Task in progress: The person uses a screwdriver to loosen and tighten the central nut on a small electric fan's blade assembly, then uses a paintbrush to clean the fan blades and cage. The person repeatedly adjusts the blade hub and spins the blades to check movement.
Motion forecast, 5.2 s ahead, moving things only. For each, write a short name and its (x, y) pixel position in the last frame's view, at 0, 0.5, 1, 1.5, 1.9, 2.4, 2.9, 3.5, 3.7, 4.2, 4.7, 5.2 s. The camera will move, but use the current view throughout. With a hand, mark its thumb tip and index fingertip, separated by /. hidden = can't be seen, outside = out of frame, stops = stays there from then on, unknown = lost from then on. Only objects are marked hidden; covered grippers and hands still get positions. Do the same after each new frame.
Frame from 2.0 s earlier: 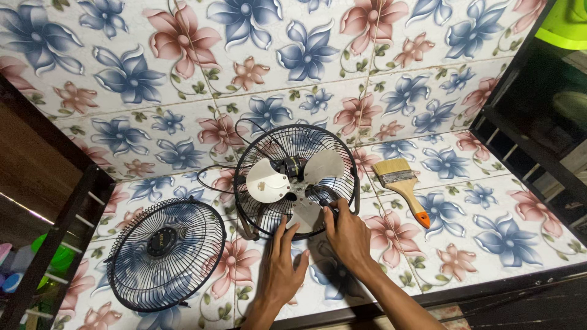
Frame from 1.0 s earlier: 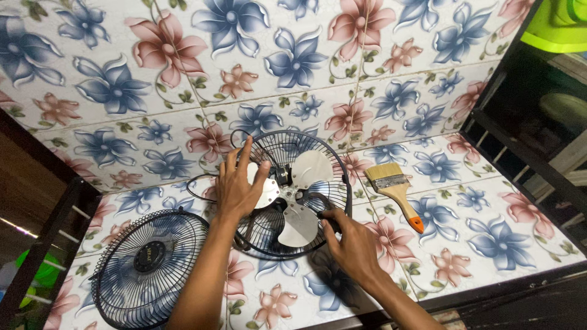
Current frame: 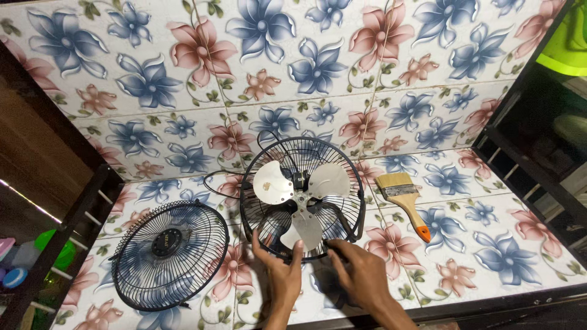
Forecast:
black-handled screwdriver: (332, 248) (350, 234) (342, 222) (322, 210) (320, 202) (343, 224) (340, 198) (333, 193) (332, 192) (326, 192) (313, 188) (297, 188)
left hand: (299, 247)/(257, 236) (256, 243)/(271, 229) (237, 229)/(270, 221) (267, 237)/(288, 219) (259, 240)/(288, 218) (248, 243)/(281, 221) (258, 243)/(277, 225) (279, 241)/(292, 222) (278, 240)/(293, 223) (279, 240)/(293, 222) (276, 241)/(291, 222) (284, 239)/(305, 229)
right hand: (331, 254)/(330, 242) (348, 239)/(347, 230) (336, 226)/(336, 220) (314, 213)/(320, 209) (318, 207)/(325, 204) (340, 230)/(343, 219) (332, 196)/(339, 201) (323, 189)/(334, 199) (322, 189)/(333, 198) (316, 191)/(329, 194) (312, 200)/(319, 192) (298, 196)/(305, 187)

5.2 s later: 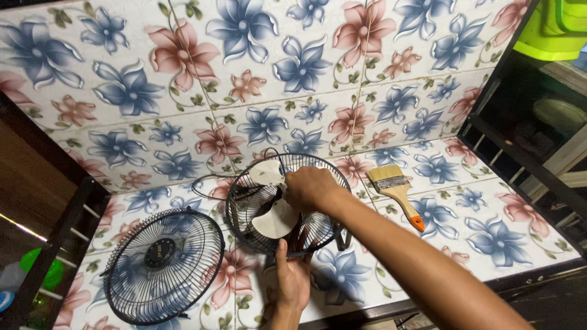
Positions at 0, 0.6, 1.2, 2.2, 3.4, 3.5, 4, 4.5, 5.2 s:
right hand: (292, 198)/(298, 188) (301, 200)/(312, 194) (295, 199)/(298, 192) (286, 172)/(284, 169) (289, 198)/(301, 181) (287, 192)/(305, 181) (293, 194)/(304, 181) (297, 201)/(305, 188) (292, 201)/(295, 184)

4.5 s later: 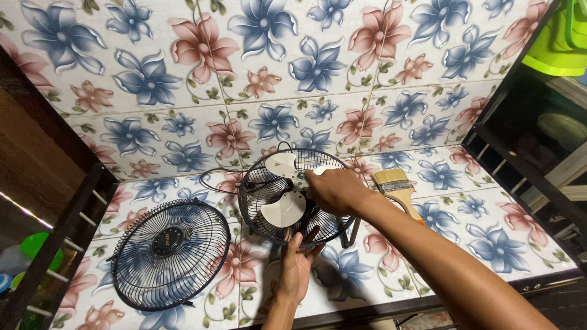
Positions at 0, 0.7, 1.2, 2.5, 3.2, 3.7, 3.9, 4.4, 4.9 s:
black-handled screwdriver: (307, 187) (303, 186) (310, 180) (315, 179) (315, 180) (330, 182) (348, 181) (385, 226) (378, 235)
left hand: (297, 235)/(305, 222) (298, 236)/(304, 221) (297, 236)/(305, 223) (296, 235)/(305, 221) (296, 236)/(302, 219) (335, 314)/(328, 289) (323, 302)/(326, 296) (317, 211)/(312, 213) (318, 206)/(314, 212)
right hand: (308, 194)/(316, 182) (304, 194)/(308, 178) (310, 185)/(305, 170) (321, 190)/(309, 169) (312, 190)/(308, 172) (324, 185)/(324, 168) (347, 180)/(348, 165) (409, 221)/(411, 210) (402, 230)/(403, 218)

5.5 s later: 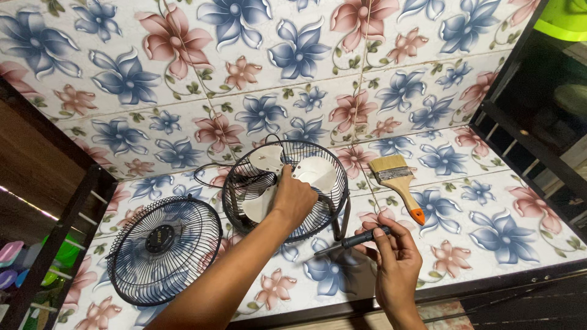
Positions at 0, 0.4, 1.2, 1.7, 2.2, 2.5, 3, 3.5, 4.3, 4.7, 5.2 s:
black-handled screwdriver: (350, 241) (354, 241) (348, 226) (340, 235) (338, 226) (337, 223) (345, 240) (341, 238) stops
left hand: (302, 200)/(300, 206) (300, 202)/(295, 207) (299, 205)/(298, 206) (305, 205)/(302, 203) (302, 201)/(299, 194) stops
right hand: (379, 231)/(379, 219) (379, 234)/(378, 221) (351, 221)/(346, 203) (331, 231)/(324, 210) (331, 221)/(326, 201) (330, 221)/(328, 201) (337, 238)/(353, 210) (334, 235)/(344, 211) (334, 235)/(337, 215) stops

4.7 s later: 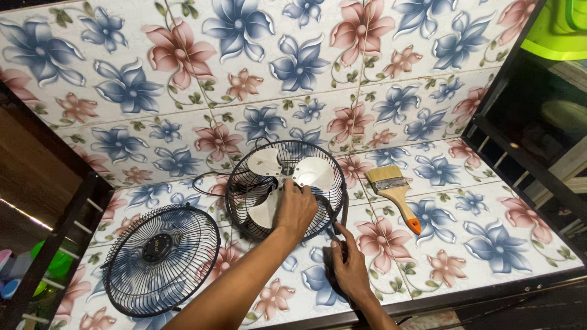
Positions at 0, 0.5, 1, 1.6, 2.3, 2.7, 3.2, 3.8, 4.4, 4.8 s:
black-handled screwdriver: (340, 248) (341, 247) (341, 247) (341, 247) (341, 248) (341, 248) (356, 259) (327, 254) (312, 234) (407, 218)
left hand: (303, 207)/(299, 200) (303, 207)/(300, 202) (298, 211)/(296, 207) (302, 208)/(298, 203) (304, 206)/(305, 195) (303, 192)/(311, 179) (337, 260)/(339, 256) (302, 254)/(306, 251) (266, 260)/(272, 256) (268, 264)/(270, 263)
right hand: (334, 243)/(337, 225) (334, 244)/(336, 226) (335, 244)/(336, 226) (334, 243)/(335, 226) (334, 244)/(336, 226) (334, 245)/(335, 227) (354, 242)/(347, 235) (332, 252)/(339, 216) (316, 248)/(302, 202) (394, 219)/(406, 202)

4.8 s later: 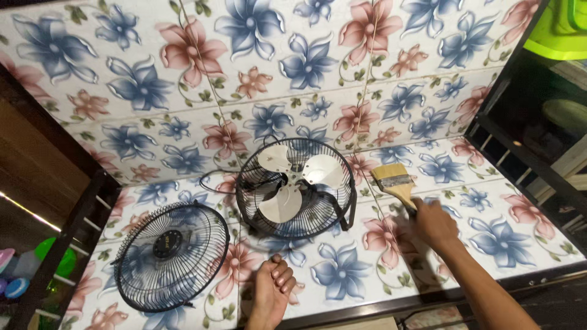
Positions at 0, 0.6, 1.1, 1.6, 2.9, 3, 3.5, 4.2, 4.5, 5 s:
black-handled screwdriver: (413, 215) (415, 213) (447, 200) (420, 230) hidden hidden hidden hidden hidden hidden
wooden paintbrush with orange tip: (396, 186) (395, 189) (403, 193) (405, 202) (344, 179) (343, 183) (344, 189) (351, 186) (345, 207) (433, 210)
left hand: (277, 260)/(278, 259) (244, 224)/(253, 241) (258, 214)/(263, 224) (267, 212)/(267, 221) (287, 212)/(281, 214) (286, 211)/(281, 216) (283, 210)/(278, 215) (274, 205)/(279, 217) (280, 210)/(279, 220) (257, 234)/(275, 240)
right hand: (400, 217)/(412, 201) (408, 215)/(408, 190) (411, 218)/(396, 211) (421, 194)/(411, 194) (341, 184)/(339, 175) (340, 187)/(336, 183) (339, 195)/(336, 193) (350, 192)/(348, 190) (346, 207)/(341, 206) (446, 215)/(439, 209)

